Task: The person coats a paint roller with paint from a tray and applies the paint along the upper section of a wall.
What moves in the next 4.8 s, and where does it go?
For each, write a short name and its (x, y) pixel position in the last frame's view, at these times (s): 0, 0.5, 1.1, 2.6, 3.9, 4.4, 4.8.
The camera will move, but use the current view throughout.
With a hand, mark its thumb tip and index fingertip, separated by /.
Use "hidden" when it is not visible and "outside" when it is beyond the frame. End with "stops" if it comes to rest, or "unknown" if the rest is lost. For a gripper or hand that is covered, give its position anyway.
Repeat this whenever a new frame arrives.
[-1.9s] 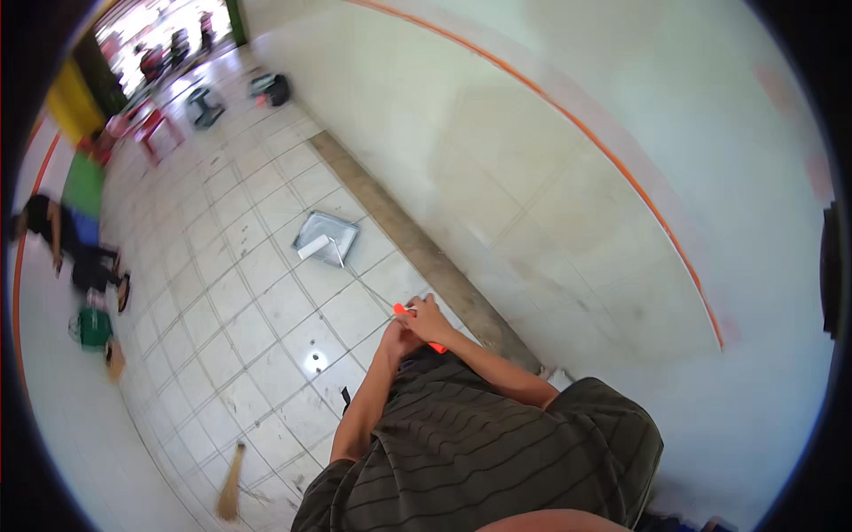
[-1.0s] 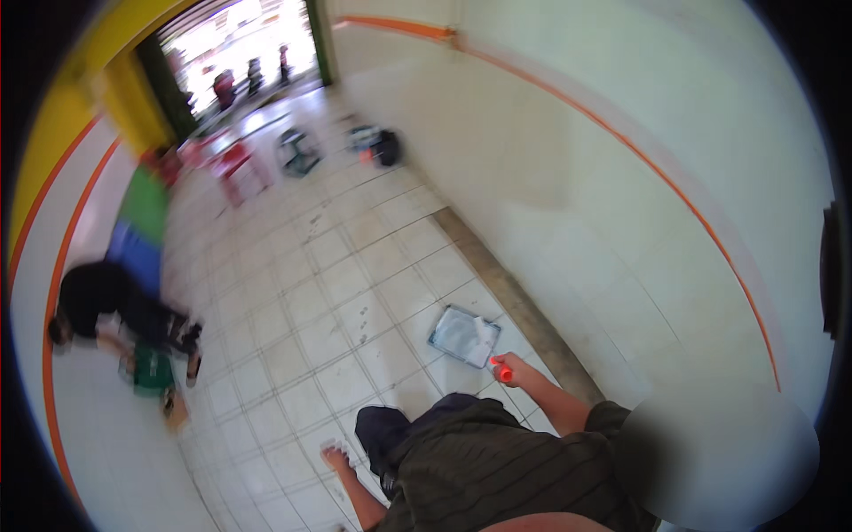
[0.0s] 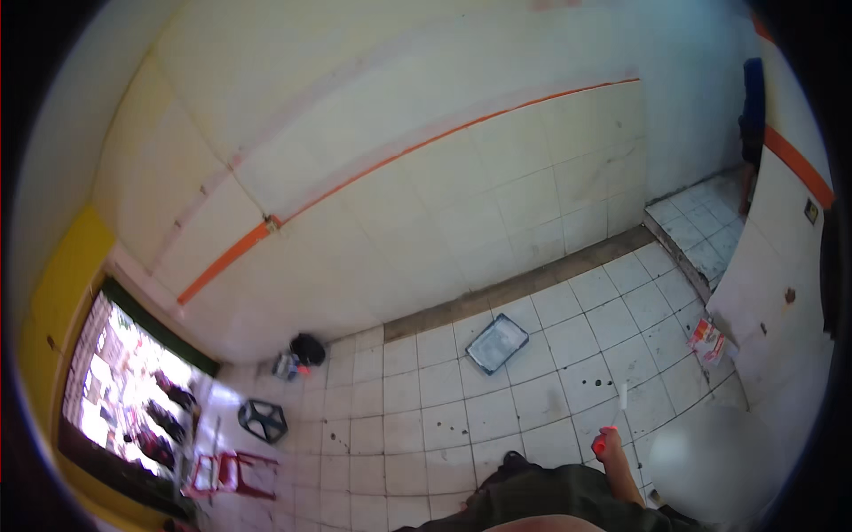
long paint roller with orange handle: (616, 420) (650, 486) (662, 463) (639, 174) (615, 60) (587, 58) (564, 53)
left hand: (470, 496)/(463, 496) (509, 511)/(496, 504) (492, 500)/(476, 494) (620, 218)/(619, 213) (626, 72)/(622, 70) (602, 68)/(600, 69) (577, 62)/(577, 63)
right hand: (600, 429)/(602, 431) (634, 500)/(637, 500) (647, 476)/(651, 478) (646, 228)/(652, 231) (630, 99)/(628, 102) (615, 100)/(614, 102) (591, 96)/(592, 97)

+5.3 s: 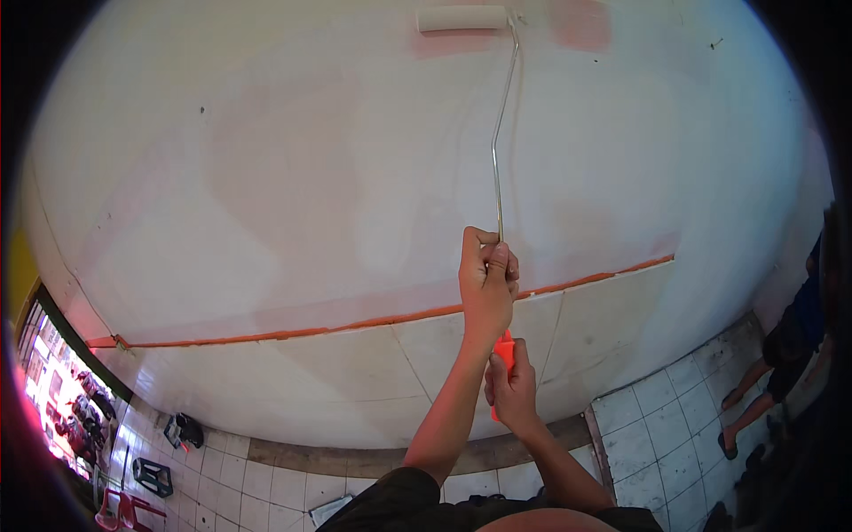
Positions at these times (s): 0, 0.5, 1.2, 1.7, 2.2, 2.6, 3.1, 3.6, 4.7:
long paint roller with orange handle: (498, 193) (504, 191) (505, 211) (503, 221) (500, 220) (511, 247) (586, 437) (649, 500) outside
left hand: (498, 244)/(500, 252) (504, 243)/(502, 248) (511, 263)/(510, 271) (511, 270)/(510, 276) (511, 269)/(508, 277) (541, 322)/(530, 327) (575, 482)/(582, 471) outside outside
right hand: (494, 356)/(497, 358) (501, 353)/(502, 357) (508, 364)/(509, 365) (510, 368)/(512, 367) (509, 366)/(512, 366) (519, 405)/(536, 395) (570, 530)/(581, 531) outside outside

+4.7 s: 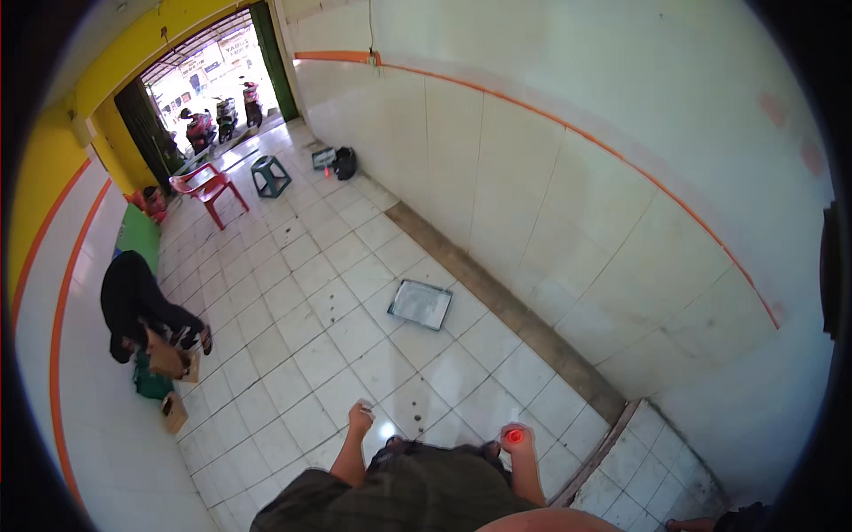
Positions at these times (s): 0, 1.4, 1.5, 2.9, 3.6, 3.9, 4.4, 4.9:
long paint roller with orange handle: (514, 434) (362, 327) (359, 324) (280, 391) (308, 426) (339, 452) (404, 437) (621, 328)
left hand: (369, 416)/(370, 411) (250, 357)/(249, 354) (251, 349)/(250, 347) (280, 258)/(282, 257) (291, 305)/(292, 305) (317, 314)/(322, 313) (337, 326)/(339, 325) (424, 323)/(427, 321)
right hand: (515, 424)/(519, 428) (357, 319)/(357, 322) (355, 314)/(355, 317) (289, 397)/(286, 393) (314, 438)/(312, 433) (325, 443)/(326, 446) (353, 435)/(365, 446) (538, 376)/(565, 383)

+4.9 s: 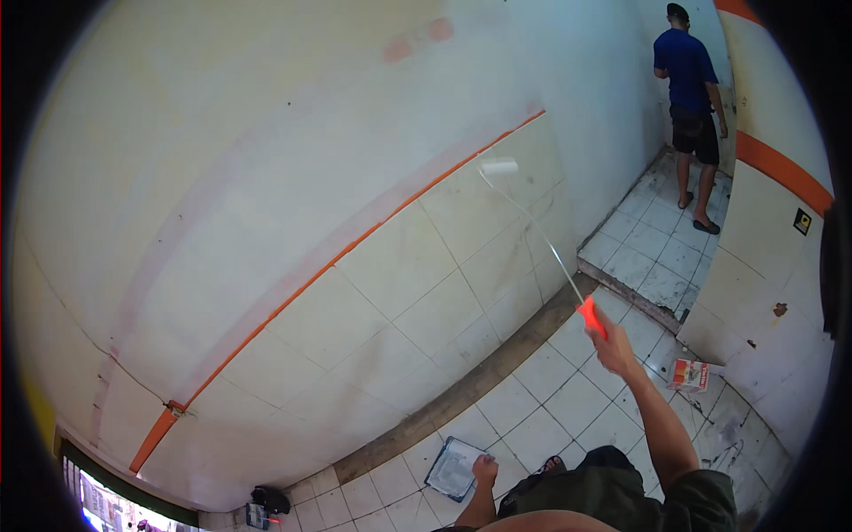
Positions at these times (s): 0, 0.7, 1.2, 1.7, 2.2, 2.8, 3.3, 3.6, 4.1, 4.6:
long paint roller with orange handle: (555, 253) (443, 84) (433, 78) (431, 70) (423, 68) (379, 113) (365, 102) (364, 109) (356, 127) (286, 130)
left hand: (494, 462)/(493, 458) (507, 475)/(503, 479) (511, 463)/(509, 466) (524, 456)/(523, 456) (527, 468)/(525, 471) (541, 491)/(542, 493) (530, 486)/(528, 486) (528, 489)/(529, 491) (529, 499)/(531, 497) (530, 507)/(530, 507)
right hand: (590, 331)/(595, 308) (474, 121)/(474, 103) (463, 116)/(463, 98) (465, 111)/(462, 97) (455, 103)/(452, 85) (415, 159)/(414, 137) (399, 146)/(400, 123) (405, 150)/(404, 129) (393, 168)/(391, 146) (331, 168)/(324, 141)

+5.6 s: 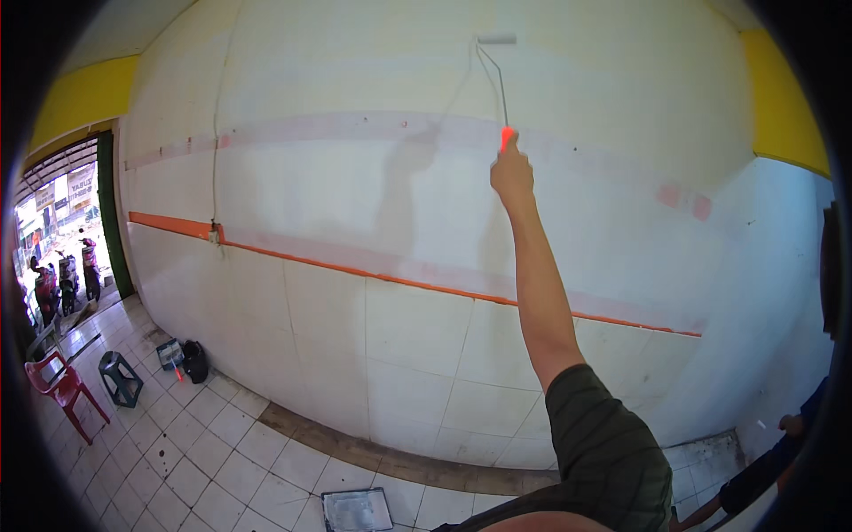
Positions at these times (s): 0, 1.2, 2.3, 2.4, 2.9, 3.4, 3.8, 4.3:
long paint roller with orange handle: (503, 96) (475, 50) (449, 141) (454, 118) (455, 152) (451, 113) (445, 125) (436, 172)
right hand: (503, 164)/(520, 140) (478, 98)/(486, 94) (441, 198)/(465, 182) (447, 173)/(467, 159) (450, 209)/(470, 191) (445, 169)/(467, 152) (438, 185)/(459, 170) (426, 234)/(449, 210)

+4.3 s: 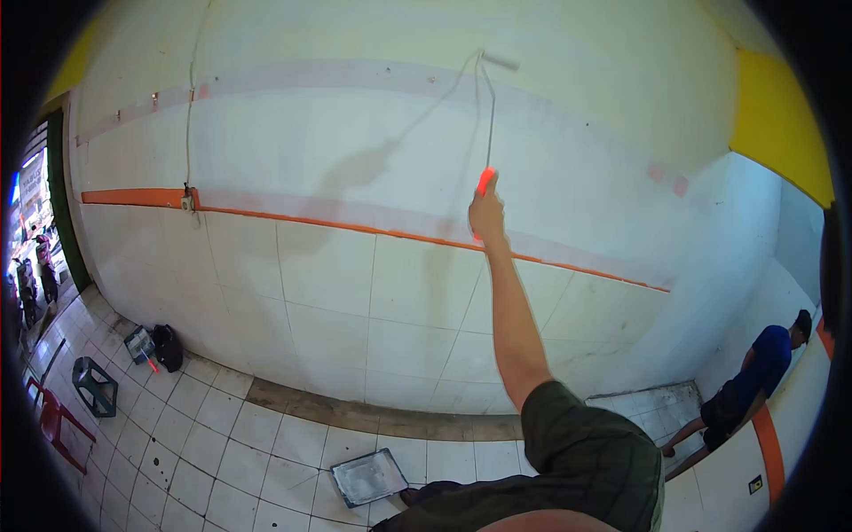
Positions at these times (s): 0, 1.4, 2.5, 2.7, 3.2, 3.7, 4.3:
long paint roller with orange handle: (491, 134) (519, 138) (571, 80) (583, 89) (587, 94) (581, 127) (612, 140)
left hand: outside outside outside (337, 531)/outside outside outside outside
right hand: (479, 193)/(500, 172) (513, 197)/(529, 176) (569, 130)/(579, 117) (584, 135)/(587, 126) (595, 145)/(596, 138) (585, 181)/(591, 167) (618, 188)/(618, 183)

